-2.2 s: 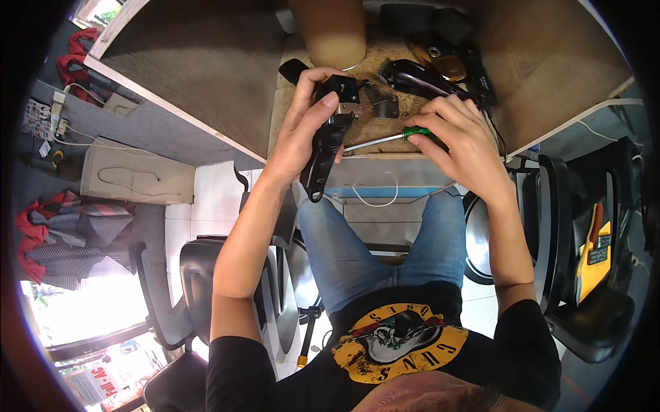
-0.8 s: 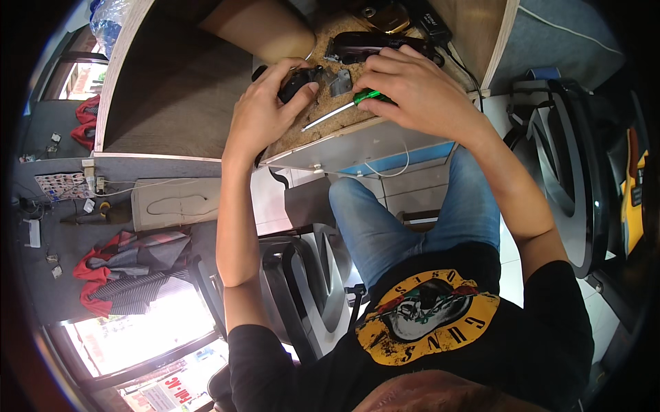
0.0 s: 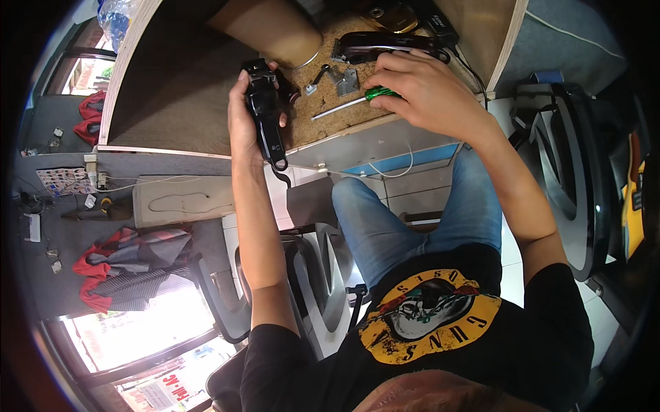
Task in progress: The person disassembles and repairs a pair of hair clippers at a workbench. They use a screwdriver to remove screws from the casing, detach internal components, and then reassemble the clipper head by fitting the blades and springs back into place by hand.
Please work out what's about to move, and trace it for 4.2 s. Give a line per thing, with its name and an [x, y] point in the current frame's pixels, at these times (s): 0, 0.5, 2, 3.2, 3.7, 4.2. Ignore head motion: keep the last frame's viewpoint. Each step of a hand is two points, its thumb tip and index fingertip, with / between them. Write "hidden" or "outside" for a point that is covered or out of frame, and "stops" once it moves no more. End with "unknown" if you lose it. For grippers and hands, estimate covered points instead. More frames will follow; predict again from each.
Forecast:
black cordless hair clipper: [267, 116] [276, 125] [287, 137] [301, 132] stops
green-handled screwdriver: [367, 97] [388, 84] stops
small silver metal plate: [310, 90] [310, 90] [289, 111] [299, 102] [299, 98] [302, 105]
left hand: [240, 72]/[273, 67] [239, 92]/[286, 76] [256, 97]/[304, 87] [310, 100]/[277, 74] [316, 99]/[295, 89] [320, 106]/[299, 93]
right hand: [377, 103]/[376, 88] [353, 76]/[351, 71] [335, 81]/[340, 73] [320, 104]/[308, 92] [323, 88]/[316, 74] [322, 88]/[316, 76]

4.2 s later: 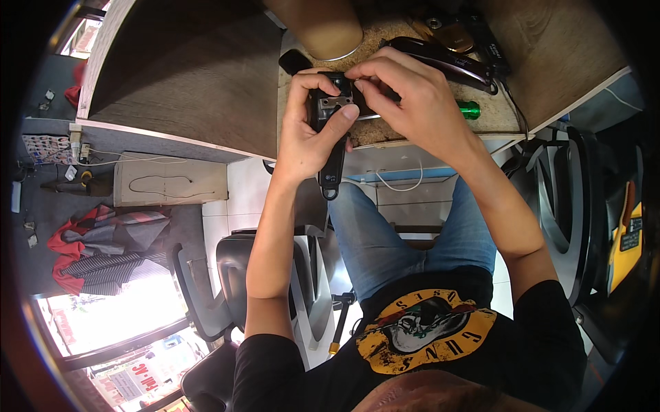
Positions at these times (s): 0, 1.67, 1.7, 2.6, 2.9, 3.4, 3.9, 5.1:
small silver metal plate: [332, 103] [333, 114] [333, 114] [336, 113] stops
left hand: [356, 108]/[334, 89] [355, 116]/[315, 62] [356, 116]/[318, 62] [358, 116]/[339, 77] [359, 115]/[340, 79] stops
right hand: [365, 89]/[361, 75] [362, 85]/[356, 75] [362, 85]/[356, 75] [363, 100]/[357, 90] [360, 104]/[354, 92] [361, 102]/[351, 92] [359, 98]/[355, 86] [364, 97]/[360, 87]

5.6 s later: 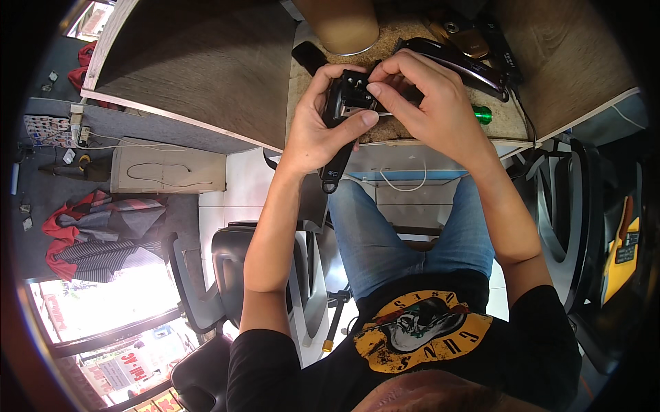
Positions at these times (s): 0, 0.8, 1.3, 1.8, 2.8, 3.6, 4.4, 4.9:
small silver metal plate: [354, 110] [353, 110] [353, 111] [354, 111] [337, 102] [347, 91] stops
left hand: [377, 117]/[361, 76] [377, 117]/[360, 76] [378, 117]/[361, 76] [378, 117]/[361, 75] [360, 101]/[353, 71] [365, 98]/[354, 71] [366, 97]/[352, 68] [372, 94]/[353, 66]
right hand: [374, 91]/[381, 82] [375, 94]/[380, 82] [371, 98]/[381, 85] [374, 97]/[379, 86] [365, 116]/[367, 94] [371, 106]/[375, 91] [372, 109]/[378, 94] [377, 107]/[379, 93]

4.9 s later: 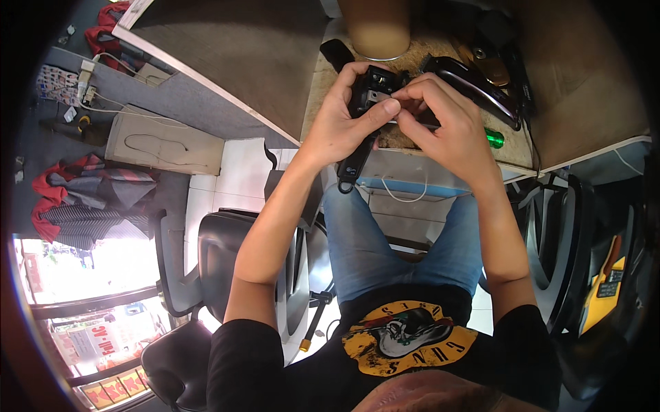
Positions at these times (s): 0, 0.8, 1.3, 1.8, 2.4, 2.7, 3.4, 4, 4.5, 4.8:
small silver metal plate: [377, 97] [378, 92] [389, 86] [381, 93] hidden hidden hidden hidden hidden hidden
left hand: [398, 102]/[382, 72] [396, 96]/[386, 72] [383, 100]/[382, 67] [396, 101]/[381, 68] stops
right hand: [400, 115]/[404, 102] [398, 106]/[396, 90] [403, 94]/[404, 88] [398, 105]/[404, 100] stops

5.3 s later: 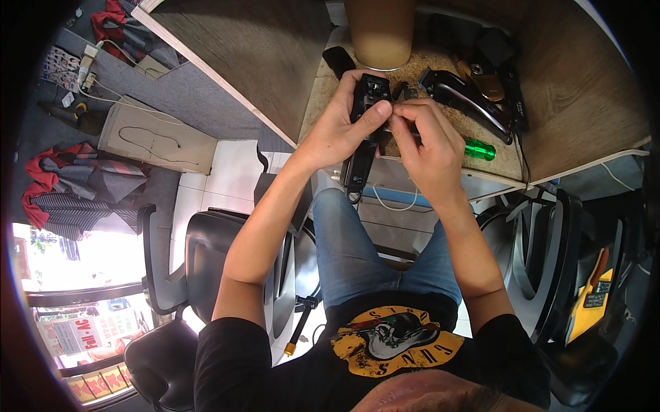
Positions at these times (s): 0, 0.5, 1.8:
left hand: [390, 107]/[381, 80] [391, 106]/[382, 81] [372, 97]/[385, 71]
right hand: [393, 118]/[399, 113] [392, 120]/[398, 114] [384, 102]/[397, 92]

